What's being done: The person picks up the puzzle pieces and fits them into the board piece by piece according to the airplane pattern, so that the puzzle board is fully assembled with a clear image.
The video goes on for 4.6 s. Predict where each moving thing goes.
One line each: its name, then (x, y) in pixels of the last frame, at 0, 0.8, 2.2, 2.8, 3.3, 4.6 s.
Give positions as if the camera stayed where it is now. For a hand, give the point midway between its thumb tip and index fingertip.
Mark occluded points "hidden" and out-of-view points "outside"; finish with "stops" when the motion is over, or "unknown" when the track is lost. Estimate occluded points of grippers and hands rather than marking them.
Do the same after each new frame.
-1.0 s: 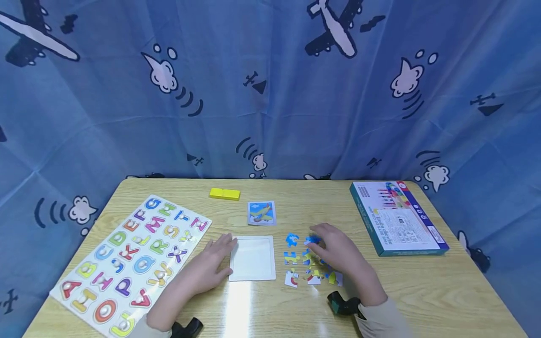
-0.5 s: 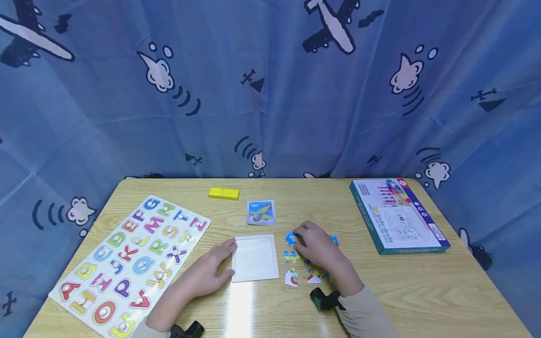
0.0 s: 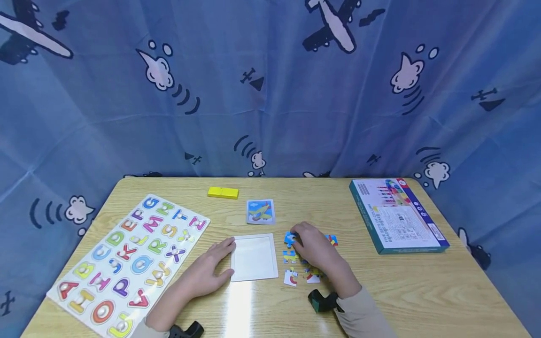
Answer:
blue puzzle piece with cloud: (289, 239) (254, 243) (242, 244) stops
blue puzzle piece with orange tab: (312, 239) (312, 239) (312, 239) (312, 239) (310, 238) (300, 233)
right hand: (299, 237) (266, 240) (251, 241) (270, 238) (314, 235) (308, 232)

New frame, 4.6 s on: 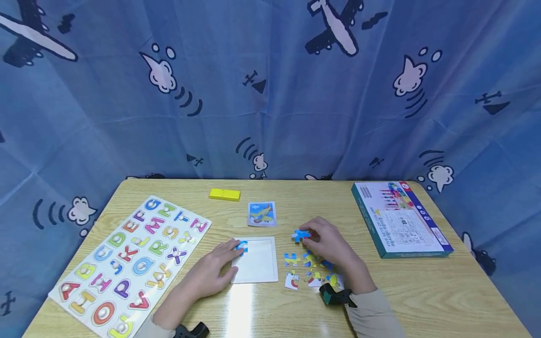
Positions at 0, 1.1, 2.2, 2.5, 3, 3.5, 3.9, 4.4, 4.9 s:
blue puzzle piece with orange tab: (301, 236) (256, 243) stops
right hand: (309, 234) (264, 242) (263, 244) (263, 244) (262, 245) (263, 244) (276, 235) (309, 230) (337, 236)

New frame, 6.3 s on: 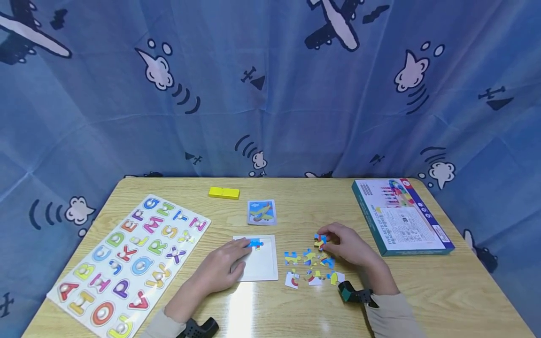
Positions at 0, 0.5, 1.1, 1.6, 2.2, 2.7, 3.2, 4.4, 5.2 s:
blue, red and yellow corner puzzle piece: (321, 240) (301, 241) (270, 241) (265, 244) stops
right hand: (328, 239) (309, 240) (279, 238) (274, 241) (274, 241) (273, 242) (273, 241) (293, 240) (301, 258)

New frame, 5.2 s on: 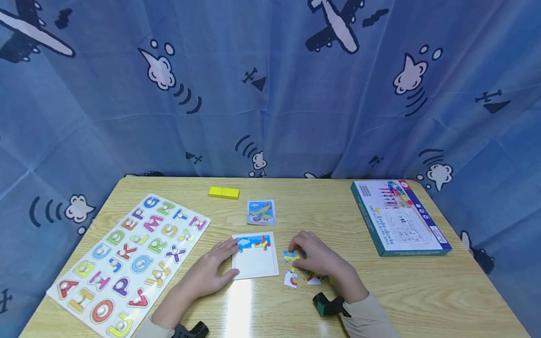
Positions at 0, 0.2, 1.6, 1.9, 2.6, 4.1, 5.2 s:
yellow puzzle piece with blue edge: (290, 256) (290, 255) (243, 254) (242, 254) (242, 254) hidden (244, 252)
right hand: (300, 258) (299, 256) (252, 253) (251, 253) (252, 253) (254, 252) (296, 250)

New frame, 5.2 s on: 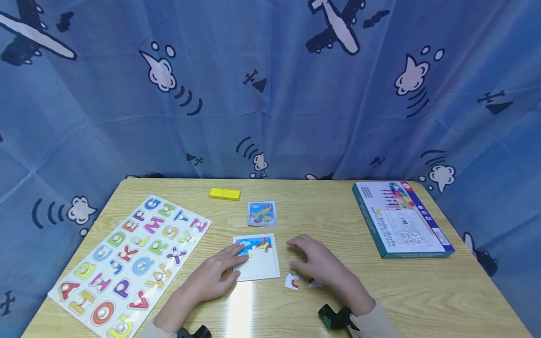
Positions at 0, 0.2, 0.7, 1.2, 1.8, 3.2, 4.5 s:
yellow puzzle piece with blue tabs: (309, 257) (309, 257) (311, 257) (310, 257) (307, 254) (256, 256) (253, 257)
right hand: (297, 252) (311, 254) (320, 259) (320, 259) (317, 255) (268, 254) (266, 254)

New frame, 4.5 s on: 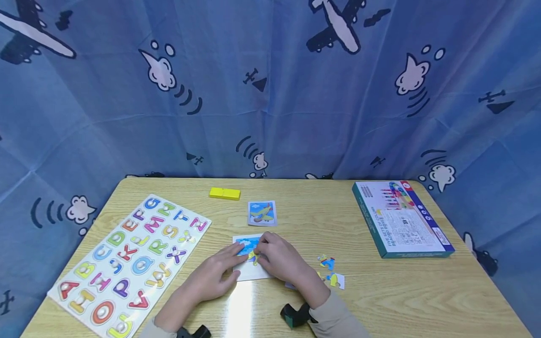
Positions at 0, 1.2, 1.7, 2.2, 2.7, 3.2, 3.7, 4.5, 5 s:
blue and yellow edge puzzle piece: (327, 262) (327, 262) (327, 262) (327, 261) (327, 262) (326, 260) (326, 258) (319, 256) (289, 254)
right hand: (266, 254) (279, 244) (311, 243) (332, 256) (337, 262) (337, 261) (338, 259) (331, 252) (300, 247)

